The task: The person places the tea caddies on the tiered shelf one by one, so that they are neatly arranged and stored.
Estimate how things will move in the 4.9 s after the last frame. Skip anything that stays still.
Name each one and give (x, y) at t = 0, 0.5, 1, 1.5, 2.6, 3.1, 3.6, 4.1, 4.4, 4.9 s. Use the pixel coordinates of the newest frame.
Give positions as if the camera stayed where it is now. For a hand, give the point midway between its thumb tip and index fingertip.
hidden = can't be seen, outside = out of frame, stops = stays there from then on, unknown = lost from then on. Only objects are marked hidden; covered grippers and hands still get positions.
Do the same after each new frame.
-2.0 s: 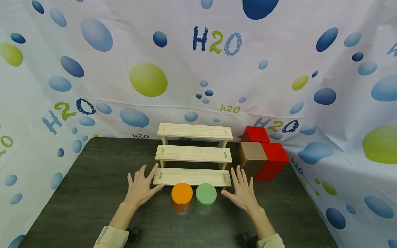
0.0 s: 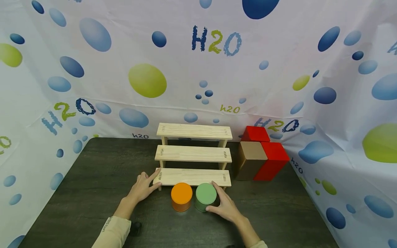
round green tea caddy: (206, 196) (206, 196) (206, 197) (207, 195) (210, 184) (212, 179) (212, 176) (212, 174) stops
right hand: (208, 195) (206, 195) (206, 195) (208, 193) (212, 182) (213, 177) (214, 175) (215, 172) stops

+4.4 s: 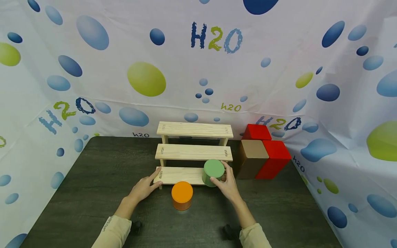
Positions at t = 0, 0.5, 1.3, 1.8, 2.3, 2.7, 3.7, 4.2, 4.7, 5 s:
right hand: (215, 170) (216, 169) (217, 168) (218, 169) (223, 173) (224, 178) (205, 189) (194, 191) (189, 191) (187, 192)

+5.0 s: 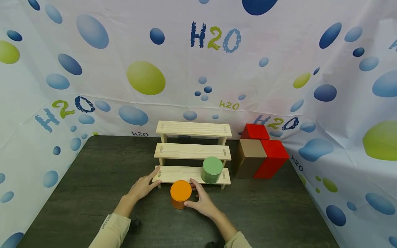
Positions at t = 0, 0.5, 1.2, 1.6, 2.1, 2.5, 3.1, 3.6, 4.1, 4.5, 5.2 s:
round orange tea caddy: (181, 194) (181, 193) (181, 193) (180, 194) (179, 194) (178, 194) (178, 188) (178, 181) (179, 173) (181, 167) (181, 160)
right hand: (186, 190) (182, 192) (182, 191) (181, 191) (179, 192) (179, 192) (179, 186) (180, 179) (181, 171) (183, 165) (183, 158)

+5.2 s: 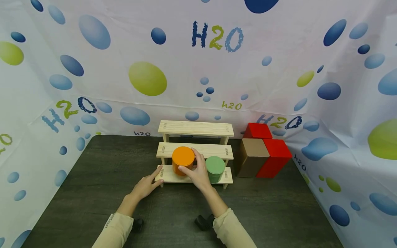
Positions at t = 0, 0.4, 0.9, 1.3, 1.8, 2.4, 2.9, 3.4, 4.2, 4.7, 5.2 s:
round orange tea caddy: (183, 160) (184, 157) (184, 151) (185, 148) (185, 146) stops
right hand: (185, 158) (184, 154) (186, 148) (188, 146) (187, 143) (187, 142) (187, 141) (189, 141) (204, 139) (220, 140) (233, 146)

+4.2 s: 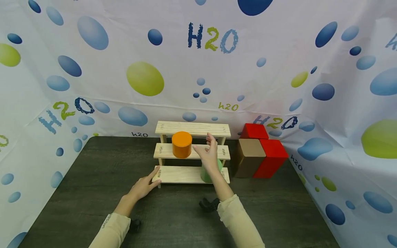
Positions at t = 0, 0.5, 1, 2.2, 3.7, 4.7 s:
right hand: (200, 139) (217, 140) (230, 146) (255, 157) (251, 155) (251, 155)

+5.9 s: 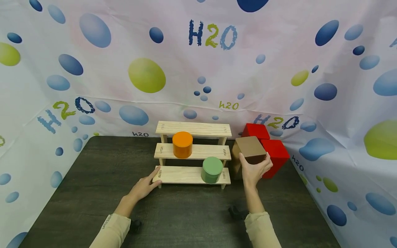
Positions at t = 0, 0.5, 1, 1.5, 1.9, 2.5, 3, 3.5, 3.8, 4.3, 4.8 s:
tall gold rectangular tea caddy: (247, 155) (251, 150) (255, 147) (256, 140) (252, 131) (232, 120) (222, 117) (215, 115) (211, 114) (205, 113) (199, 111)
right hand: (254, 153) (258, 147) (266, 142) (267, 134) (263, 123) (244, 112) (232, 108) (225, 103) (221, 101) (215, 99) (211, 97)

